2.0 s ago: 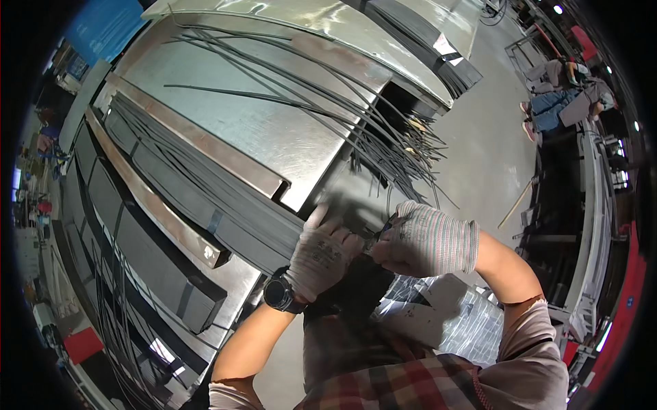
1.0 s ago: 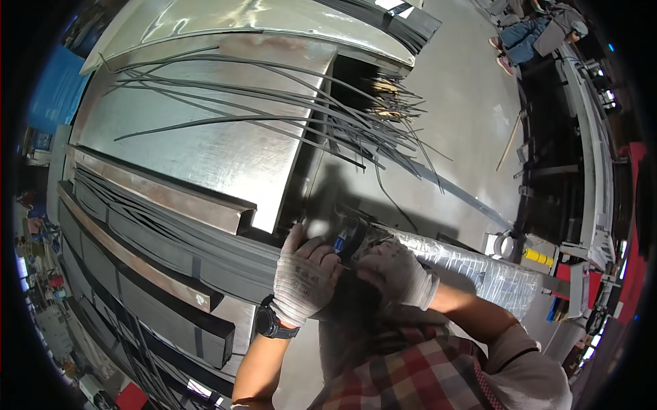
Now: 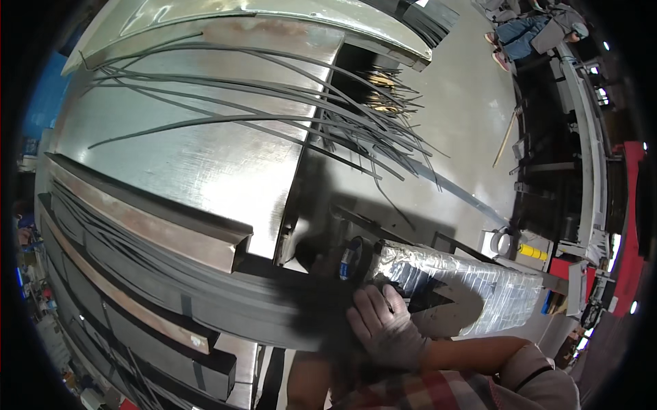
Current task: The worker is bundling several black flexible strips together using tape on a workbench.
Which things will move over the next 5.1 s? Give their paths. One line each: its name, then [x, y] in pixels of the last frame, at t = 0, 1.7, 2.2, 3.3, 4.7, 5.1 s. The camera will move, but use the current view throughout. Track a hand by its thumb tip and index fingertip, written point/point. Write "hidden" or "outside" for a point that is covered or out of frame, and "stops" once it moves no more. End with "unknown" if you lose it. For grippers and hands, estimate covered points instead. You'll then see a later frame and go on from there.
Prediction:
bundle of black flexible strips: [272, 305] [223, 292] [216, 283] [247, 303] [262, 311] [257, 303]
roll of black tape: [354, 260] hidden [345, 245] [235, 142] stops
left hand: [331, 286]/[326, 288] [359, 285]/[361, 275] [354, 323]/[315, 301] [327, 319]/[300, 299] [312, 321]/[293, 304] [315, 311]/[300, 295]
right hand: [363, 338]/[351, 308] [372, 197]/[375, 193] [329, 293]/[330, 253] [313, 249]/[285, 236] [326, 306]/[313, 259] [323, 308]/[309, 255]

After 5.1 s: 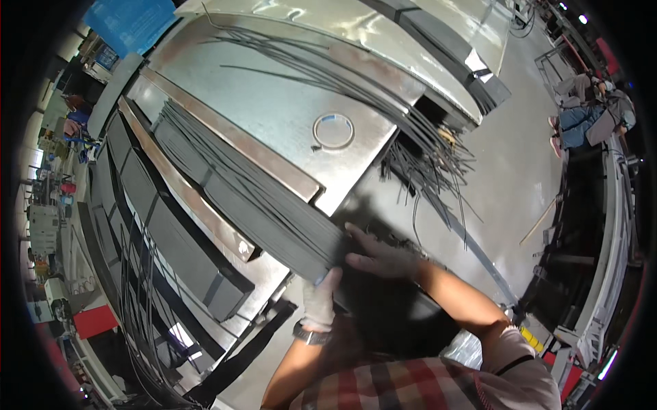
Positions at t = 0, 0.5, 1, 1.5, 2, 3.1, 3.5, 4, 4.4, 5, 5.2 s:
bundle of black flexible strips: [303, 241] [307, 229] [295, 237] [295, 237] [302, 233] [306, 252] [312, 249] [304, 243] [308, 240] [318, 252] [318, 257]
roll of black tape: [333, 131] [343, 123] [371, 294] [398, 217] hidden [372, 242] [372, 270] [371, 250] [369, 222] [376, 245] [371, 173]
left hand: [339, 270]/[331, 257] [330, 269]/[307, 257] [339, 340]/[332, 349] [323, 267]/[317, 272] [354, 241]/[350, 240] [337, 272]/[333, 256] [333, 276]/[332, 265] [338, 296]/[335, 290] [347, 273]/[343, 261] [365, 288]/[342, 264] [351, 291]/[315, 272]
right hand: [349, 264]/[350, 230] [356, 145]/[346, 125] [386, 309]/[385, 300] [388, 251]/[391, 240] [375, 235]/[380, 231] [346, 307]/[361, 267] [348, 307]/[350, 275] [341, 333]/[330, 315] [379, 241]/[383, 240] [372, 286]/[372, 244] [350, 215]/[348, 187]

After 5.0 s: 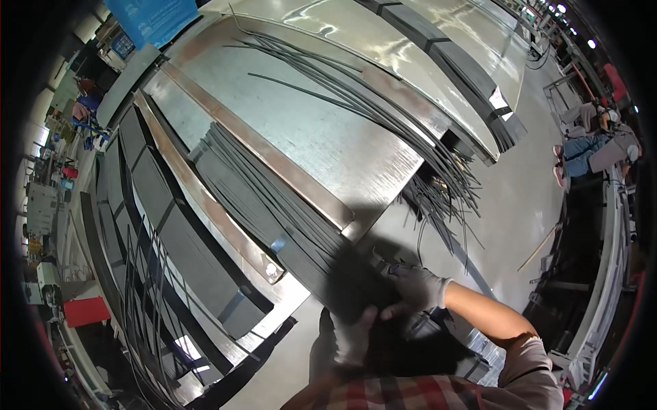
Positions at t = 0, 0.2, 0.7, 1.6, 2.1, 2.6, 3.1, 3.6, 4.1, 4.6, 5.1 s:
bundle of black flexible strips: [339, 275] [339, 280] [334, 280] [339, 273] [346, 272] [336, 260] [341, 272] [340, 271] [352, 289] [350, 282] [355, 286]
roll of black tape: [396, 272] [401, 204] [360, 166] stops
left hand: [384, 312]/[360, 288] [370, 315]/[336, 295] [299, 255]/[305, 244] [366, 302]/[352, 283] [376, 301]/[330, 286] [367, 293]/[339, 279] [377, 299]/[341, 282] [362, 291]/[329, 277] [364, 296]/[339, 280] [370, 299]/[349, 283] [362, 300]/[341, 287]
right hand: [389, 310]/[390, 269] [375, 243]/[375, 215] [385, 300]/[391, 259] [377, 307]/[376, 252] [389, 311]/[382, 255] [380, 284]/[377, 248] [383, 306]/[381, 256] [368, 292]/[367, 251] [377, 311]/[373, 253] [382, 309]/[376, 256] [380, 309]/[373, 262]

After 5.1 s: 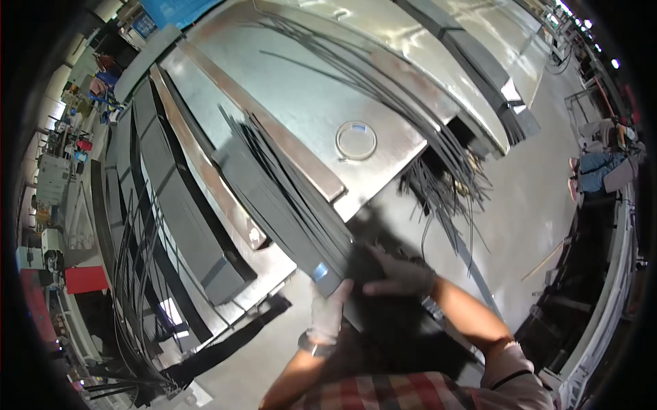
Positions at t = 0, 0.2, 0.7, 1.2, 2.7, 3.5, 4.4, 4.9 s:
bundle of black flexible strips: [344, 269] [341, 264] [345, 263] [351, 271] [357, 265] [348, 251] [363, 283] [366, 284]
roll of black tape: [355, 140] [355, 140] [355, 140] [355, 140] [379, 234] hidden hidden [384, 241]
left hand: [348, 282]/[329, 267] [350, 275]/[320, 259] [361, 287]/[341, 269] [360, 284]/[348, 265] [346, 291]/[351, 285] [345, 283]/[354, 276] [351, 284]/[340, 263] [354, 283]/[342, 264]
right hand: [364, 293]/[365, 245] [360, 293]/[365, 238] [365, 287]/[368, 245] [362, 276]/[367, 241] [377, 253]/[370, 244] [359, 318]/[352, 287] [390, 247]/[393, 243] [368, 288]/[379, 248]

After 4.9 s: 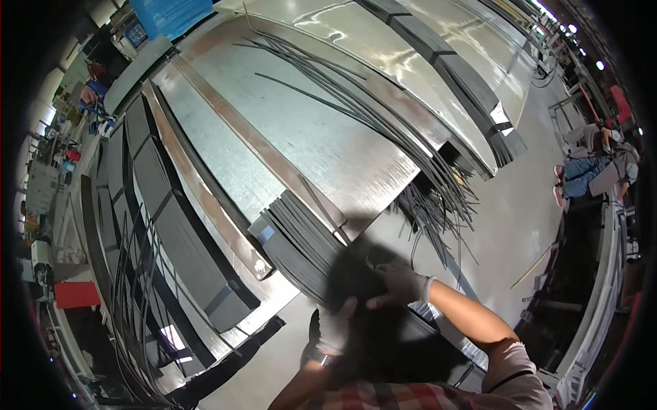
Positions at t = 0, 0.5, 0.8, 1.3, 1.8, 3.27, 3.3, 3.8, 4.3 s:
bundle of black flexible strips: [364, 302] [376, 312] [375, 312] [376, 321] [396, 335] [407, 338] [407, 338] [411, 338] [422, 341]
roll of black tape: [380, 261] [377, 259] [396, 268] [430, 291] [435, 296] hidden hidden [402, 266] [402, 266]
left hand: [353, 302]/[340, 284] [357, 304]/[343, 286] [344, 295]/[328, 273] [331, 292]/[324, 280] [367, 315]/[340, 300] [351, 365]/[349, 371] [348, 355]/[346, 363] [352, 339]/[347, 350] [328, 303]/[327, 301]
right hand: [367, 306]/[374, 267] [362, 286]/[365, 262] [382, 293]/[380, 271] [401, 309]/[405, 296] [407, 314]/[411, 302] [418, 317]/[398, 309] [416, 302]/[403, 297] [371, 336]/[390, 301] [370, 344]/[393, 302]

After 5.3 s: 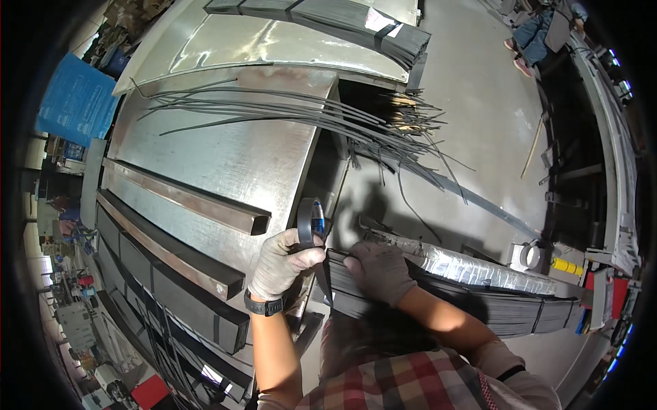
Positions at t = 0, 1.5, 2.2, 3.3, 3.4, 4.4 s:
bundle of black flexible strips: [431, 297] [427, 298] [431, 297] [399, 287] [395, 289] [409, 297]
roll of black tape: [311, 223] [303, 233] [359, 224] [383, 234] [383, 233] hidden
left hand: [324, 254]/[319, 244] [320, 265]/[312, 253] [361, 241]/[359, 232] [377, 227]/[387, 224] [380, 224]/[390, 223] [350, 244]/[355, 244]
right hand: [349, 261]/[359, 251] [344, 304]/[343, 266] [342, 306]/[351, 267] [357, 319]/[354, 282] [356, 319]/[353, 283] [352, 253]/[360, 250]

